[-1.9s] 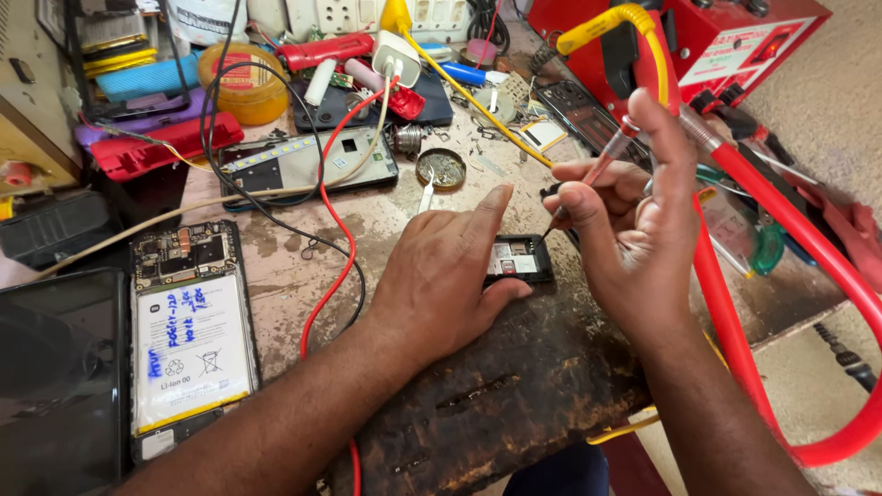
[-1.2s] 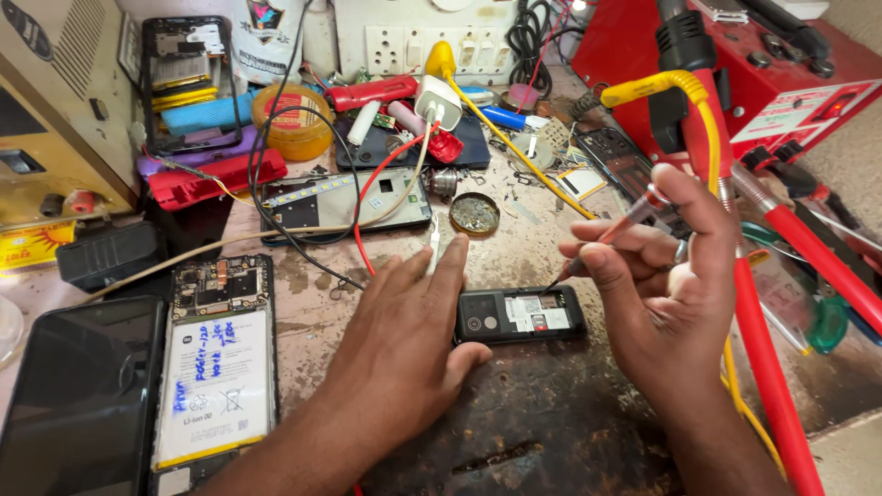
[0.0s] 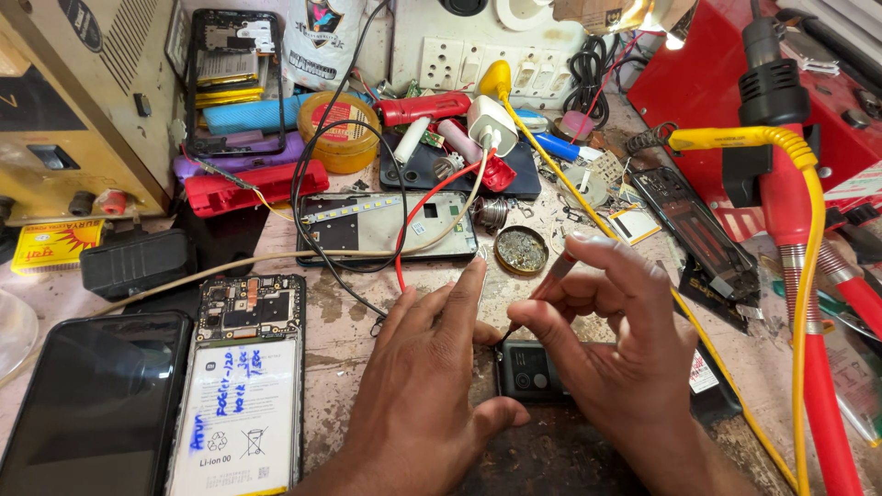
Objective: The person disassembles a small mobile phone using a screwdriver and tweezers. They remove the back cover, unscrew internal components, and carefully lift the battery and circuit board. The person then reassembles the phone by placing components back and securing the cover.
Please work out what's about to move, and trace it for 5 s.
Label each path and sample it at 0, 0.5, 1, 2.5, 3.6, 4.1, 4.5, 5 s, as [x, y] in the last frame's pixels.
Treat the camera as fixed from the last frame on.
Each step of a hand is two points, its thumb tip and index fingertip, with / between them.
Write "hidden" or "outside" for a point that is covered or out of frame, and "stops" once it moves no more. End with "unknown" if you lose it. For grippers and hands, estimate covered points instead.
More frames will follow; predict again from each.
red precision screwdriver: [544, 287] [542, 283] [559, 286] [562, 298] [606, 277] [607, 283] [609, 311] [574, 333]
small black mobile phone: [558, 372] [555, 365] [559, 368] [574, 398] [595, 407] [595, 407] [595, 407] [577, 384]
left hand: [522, 418]/[471, 258] [522, 410]/[474, 257] [526, 413]/[467, 265] [508, 376]/[500, 279] [519, 391]/[521, 308] [518, 388]/[528, 323] [560, 469]/[541, 324] [533, 427]/[498, 285]
right hand: [525, 312]/[584, 243] [523, 305]/[578, 233] [534, 308]/[601, 236] [520, 346]/[590, 243] [584, 304]/[661, 213] [586, 307]/[661, 218] [592, 336]/[657, 236] [562, 377]/[605, 280]

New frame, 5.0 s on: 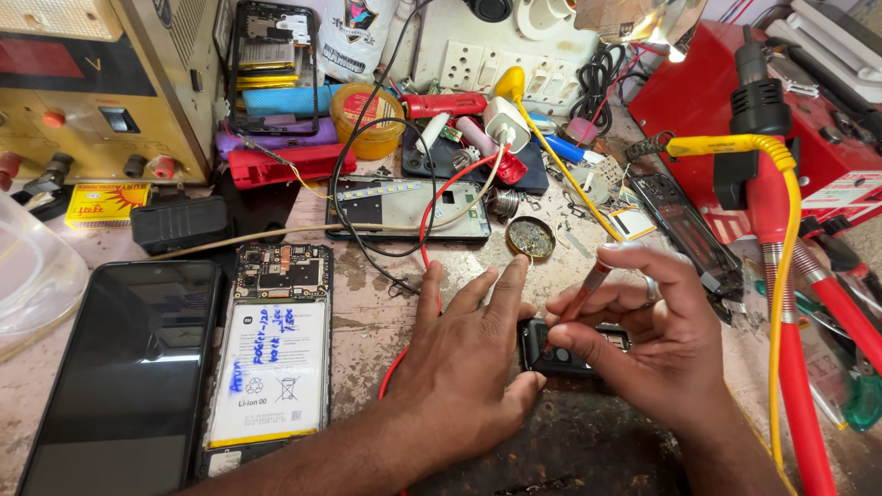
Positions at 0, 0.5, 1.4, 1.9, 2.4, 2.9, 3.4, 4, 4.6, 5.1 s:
red precision screwdriver: [579, 300] [580, 312] [576, 313] [577, 311] [579, 303] [587, 301] [626, 269] [605, 305] [603, 305] [619, 306]
small black mobile phone: [579, 349] [577, 345] [562, 344] [563, 342] [566, 343] [574, 341] [591, 340] [580, 343] [582, 343] [587, 336]
left hand: [537, 384]/[513, 257] [532, 387]/[507, 254] [530, 373]/[508, 245] [521, 364]/[521, 314] [519, 371]/[519, 342] [525, 362]/[526, 350] [527, 355]/[524, 342] [518, 350]/[523, 345] [518, 323]/[523, 317] [523, 377]/[509, 318]
right hand: [567, 340]/[609, 255] [555, 354]/[613, 284] [576, 334]/[618, 276] [565, 338]/[619, 274] [568, 331]/[622, 258] [577, 326]/[637, 253] [612, 292]/[674, 224] [571, 320]/[582, 253] [571, 322]/[582, 257] [577, 310]/[601, 256]

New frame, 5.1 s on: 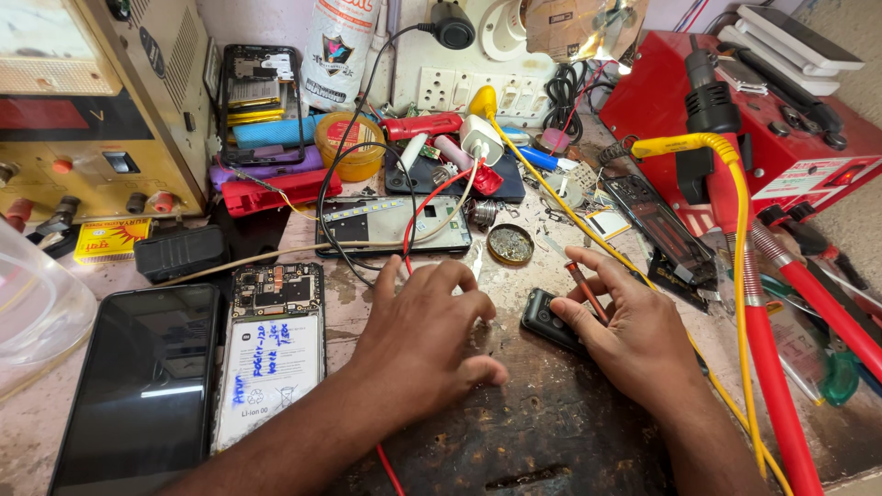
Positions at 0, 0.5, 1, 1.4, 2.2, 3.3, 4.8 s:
red precision screwdriver: [590, 296] [588, 296] [590, 295] [584, 302] [608, 297] [559, 304] [559, 289]
small black mobile phone: [565, 327] [564, 327] [566, 326] [575, 329] [529, 375] [525, 372] [521, 372]
left hand: [505, 366]/[489, 314] [479, 317]/[489, 313] [510, 394]/[499, 293] [455, 287]/[453, 222] [485, 410]/[493, 312] [517, 413]/[511, 321] [516, 415]/[512, 296]
right hand: [552, 303]/[571, 252] [552, 304]/[573, 256] [556, 305]/[574, 253] [525, 357]/[558, 247] [618, 296]/[669, 259] [532, 332]/[593, 271] [547, 333]/[596, 238]

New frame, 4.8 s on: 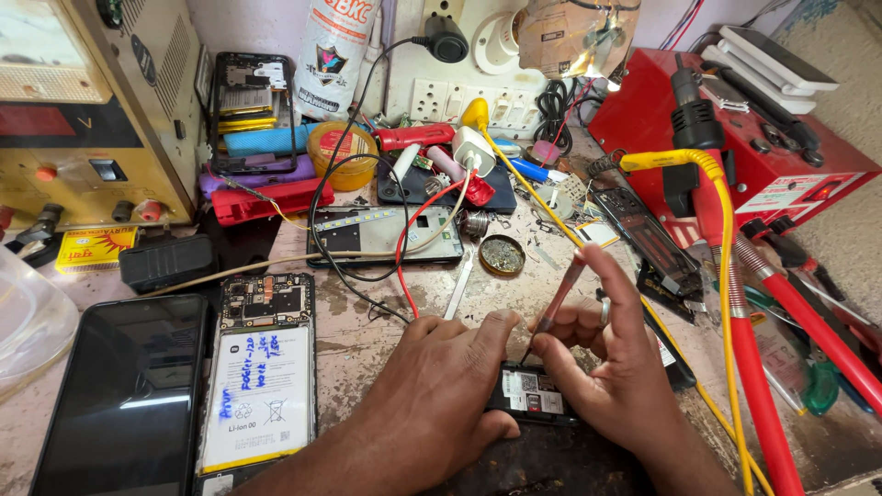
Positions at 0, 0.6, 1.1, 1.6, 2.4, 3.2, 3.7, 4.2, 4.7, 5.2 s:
red precision screwdriver: [554, 306] [569, 316] [566, 316] [562, 312] [564, 313] [594, 300] [572, 341] [560, 371] [566, 355] [569, 355]
left hand: [512, 436]/[508, 314] [559, 473]/[562, 403] [565, 483]/[554, 460] [543, 408]/[526, 351] [544, 437]/[531, 346] [519, 344]/[510, 340] [505, 407]/[521, 380] [518, 427]/[512, 394] [521, 425]/[522, 396] [519, 426]/[523, 398]
right hand: [542, 351]/[591, 255] [550, 341]/[596, 270] [543, 354]/[595, 272] [551, 349]/[590, 271] [539, 352]/[601, 269] [580, 322]/[656, 258] [551, 379]/[600, 295] [543, 410]/[582, 343] [557, 382]/[601, 313] [557, 388]/[612, 314]

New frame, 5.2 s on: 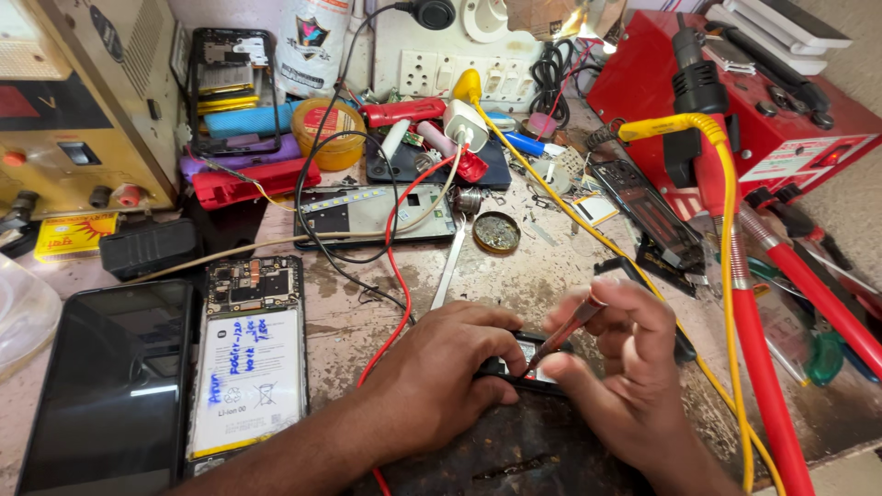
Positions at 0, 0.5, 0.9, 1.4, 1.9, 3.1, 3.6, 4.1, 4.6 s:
red precision screwdriver: [562, 332] [564, 331] [563, 330] [628, 293] [639, 292] [674, 284] [657, 286] [637, 297] [619, 302]
small black mobile phone: [517, 358] [516, 362] [521, 368] [533, 367] [520, 364] [549, 395] [553, 374] [528, 368] [519, 370]
left hand: [513, 405]/[516, 377] [516, 402]/[516, 371] [510, 397]/[512, 377] [510, 378]/[515, 361] [503, 389]/[493, 351] [522, 417]/[510, 408] [566, 452]/[551, 410] [530, 407]/[517, 338] [517, 408]/[516, 327]
right hand: [551, 365]/[605, 288] [547, 372]/[605, 292] [562, 363]/[600, 282] [614, 317]/[699, 244] [626, 307]/[718, 244] [655, 298]/[774, 249] [633, 299]/[742, 241] [617, 310]/[693, 250] [598, 320]/[659, 255]

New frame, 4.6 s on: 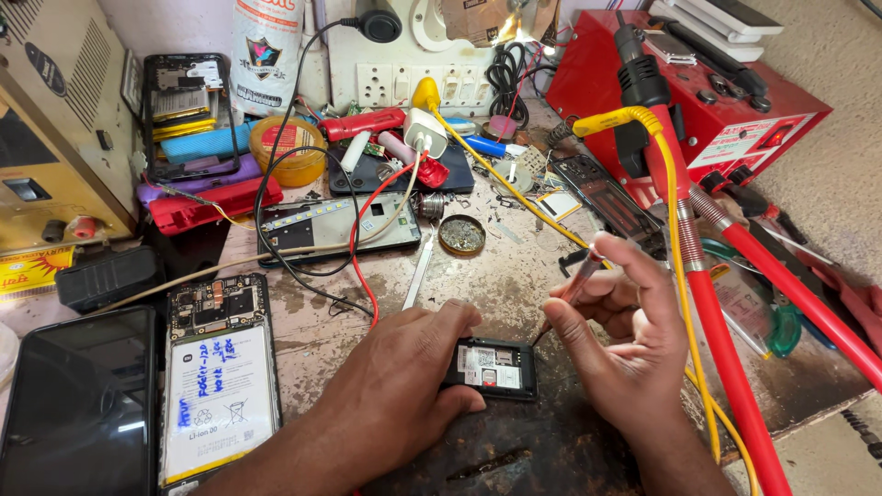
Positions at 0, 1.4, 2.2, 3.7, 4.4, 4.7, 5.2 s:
red precision screwdriver: [569, 292] [560, 294] [570, 293] [603, 267] [600, 274] [589, 293] [563, 316]
small black mobile phone: [478, 366] [493, 370] [488, 368] [455, 369] [478, 380] [504, 380] [497, 362]
left hand: [479, 403]/[473, 324] [476, 390]/[473, 356] [493, 415]/[481, 372] [545, 353]/[526, 348] [464, 287]/[484, 272] [521, 426]/[517, 360] [501, 406]/[506, 354]
right hand: [552, 311]/[603, 244] [543, 317]/[584, 244] [551, 307]/[605, 237] [588, 279]/[656, 220] [583, 293]/[649, 226] [573, 307]/[636, 234] [547, 339]/[591, 267]

